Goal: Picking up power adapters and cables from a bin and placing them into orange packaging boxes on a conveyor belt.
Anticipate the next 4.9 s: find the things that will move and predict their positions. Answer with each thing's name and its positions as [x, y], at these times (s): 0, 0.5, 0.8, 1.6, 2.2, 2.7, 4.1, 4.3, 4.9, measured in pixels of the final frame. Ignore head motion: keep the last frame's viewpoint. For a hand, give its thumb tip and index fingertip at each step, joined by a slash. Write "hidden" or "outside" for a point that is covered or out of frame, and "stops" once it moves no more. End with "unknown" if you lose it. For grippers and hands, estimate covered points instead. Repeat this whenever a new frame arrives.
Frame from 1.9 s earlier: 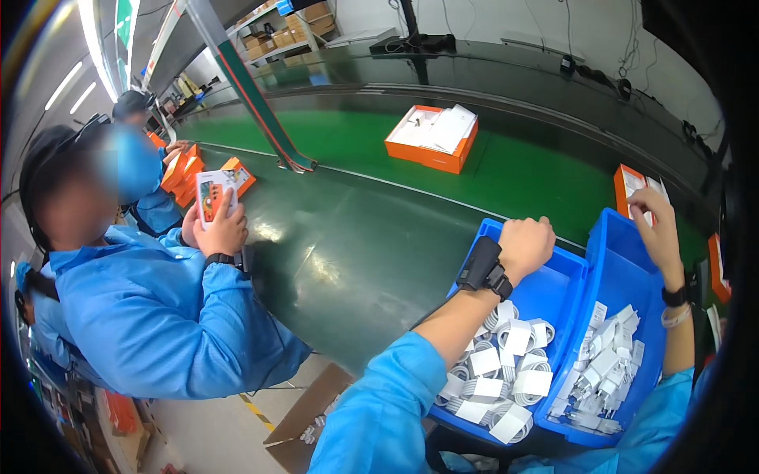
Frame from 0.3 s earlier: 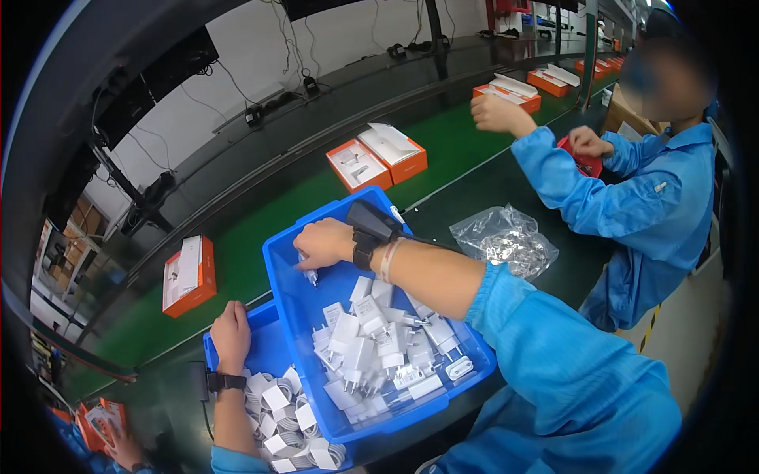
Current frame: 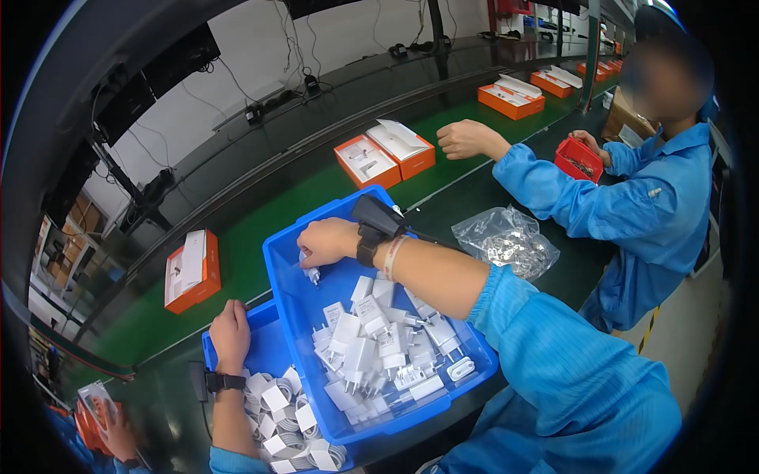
white power adapter: [311, 273] [308, 270] [308, 272] [316, 280] [308, 276] [307, 285] [238, 217] [237, 218] [182, 268]
left hand: [235, 302]/[242, 312] [236, 302]/[241, 311] [236, 302]/[242, 312] [234, 303]/[240, 313] [242, 299]/[243, 307] [251, 300]/[252, 307] stops
right hand: [304, 267]/[314, 256] [314, 262]/[318, 255] [307, 260]/[308, 254] [318, 277]/[303, 267] [324, 271]/[303, 259] [339, 273]/[321, 258] [253, 211]/[251, 209] [250, 215]/[250, 214] [314, 381]/[297, 372]

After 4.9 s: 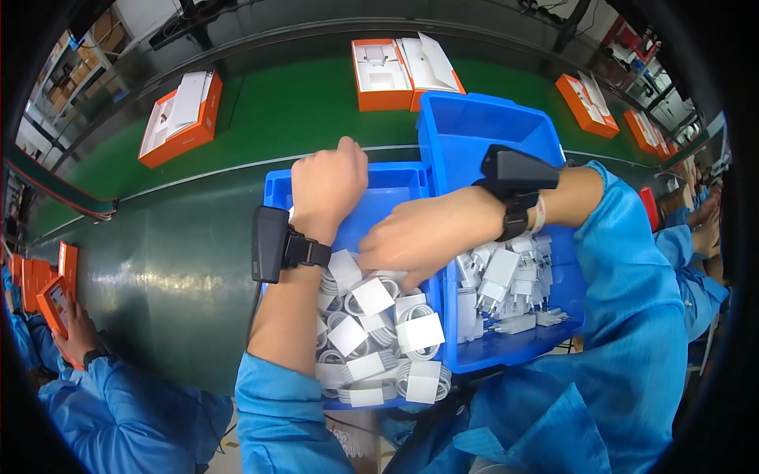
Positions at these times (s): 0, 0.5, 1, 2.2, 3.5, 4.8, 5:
coiled white cable: [389, 275] [382, 236] [377, 237] [440, 82] [479, 85] hidden hidden
white power adapter: hidden hidden hidden [500, 202] [476, 157] [325, 68] [270, 57]
right hand: [409, 282]/[387, 264] [399, 238]/[389, 227] [395, 230]/[375, 216] [447, 91]/[441, 80] [480, 143]/[476, 147] [341, 71]/[308, 46] [279, 59]/[263, 38]

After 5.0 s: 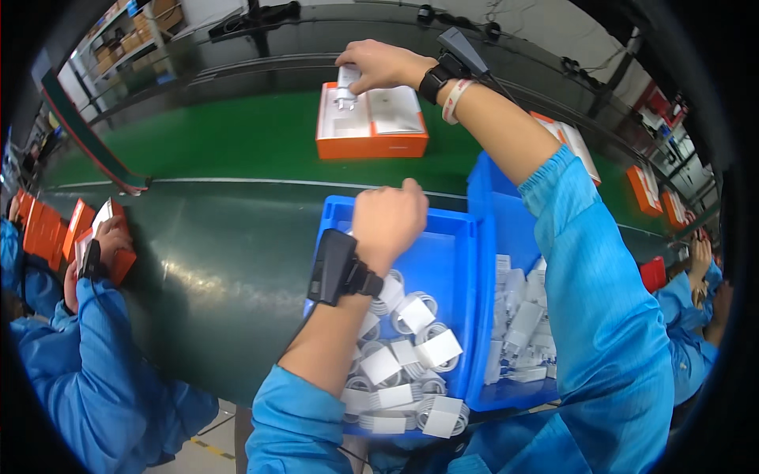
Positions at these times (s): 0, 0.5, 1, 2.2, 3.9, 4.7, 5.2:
white power adapter: [347, 85] [363, 93] [375, 100] [416, 103] [527, 124] stops
coiled white cable: [389, 290] [389, 290] [389, 290] [389, 290] hidden [477, 141] [490, 146]
left hand: [417, 192]/[405, 201] [419, 191]/[406, 203] [418, 193]/[405, 203] [419, 191]/[406, 198] [391, 179]/[386, 177] [396, 184]/[391, 184] [400, 187]/[394, 188]
right hand: [357, 90]/[343, 65] [368, 95]/[356, 77] [383, 97]/[375, 86] [410, 106]/[408, 101] [403, 273]/[401, 266] [480, 152]/[480, 139] [495, 158]/[494, 151]

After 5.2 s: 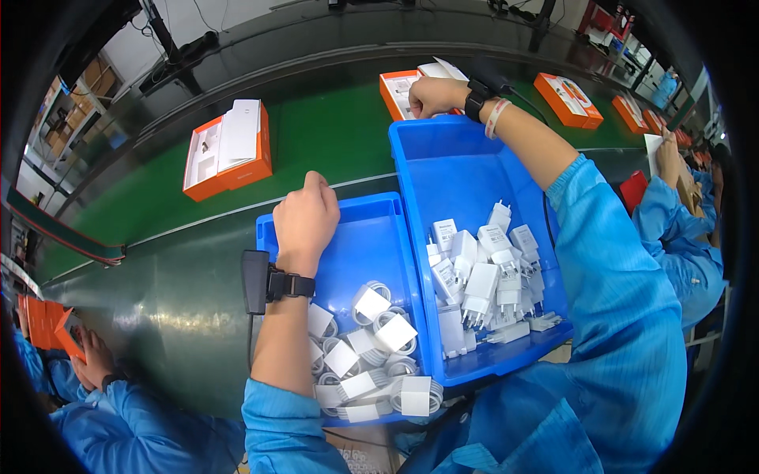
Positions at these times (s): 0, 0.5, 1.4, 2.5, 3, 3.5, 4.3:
coiled white cable: [414, 113] [433, 111] [433, 111] hidden hidden hidden hidden
white power adapter: [499, 217] [499, 217] [443, 188] [261, 98] [291, 101] hidden hidden
left hand: [323, 187]/[320, 188] [319, 185]/[316, 189] [320, 185]/[316, 188] [337, 189]/[329, 192] [339, 187]/[333, 189] [318, 194]/[316, 197] [294, 196]/[294, 193]
right hand: [422, 123]/[420, 115] [489, 200]/[467, 197] [456, 190]/[435, 171] [269, 103]/[263, 85] [299, 105]/[293, 99] [272, 129]/[273, 124] [318, 298]/[317, 290]

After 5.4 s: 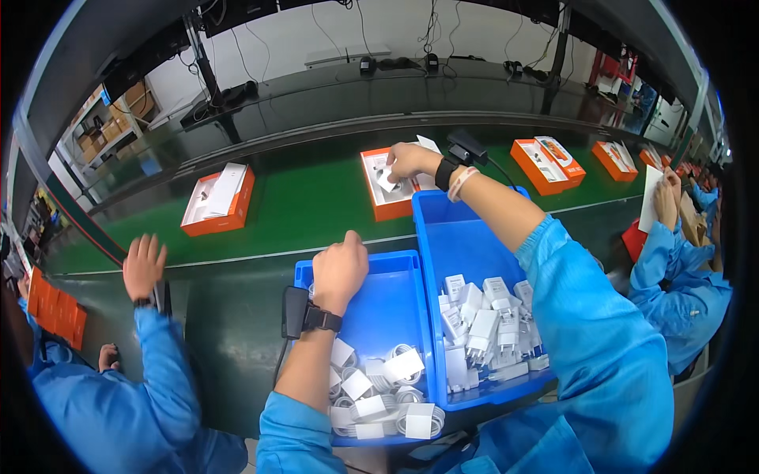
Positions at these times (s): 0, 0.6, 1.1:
coiled white cable: [388, 178] [399, 191] [408, 187]
right hand: [392, 182]/[397, 173] [405, 196]/[404, 181] [415, 190]/[412, 183]

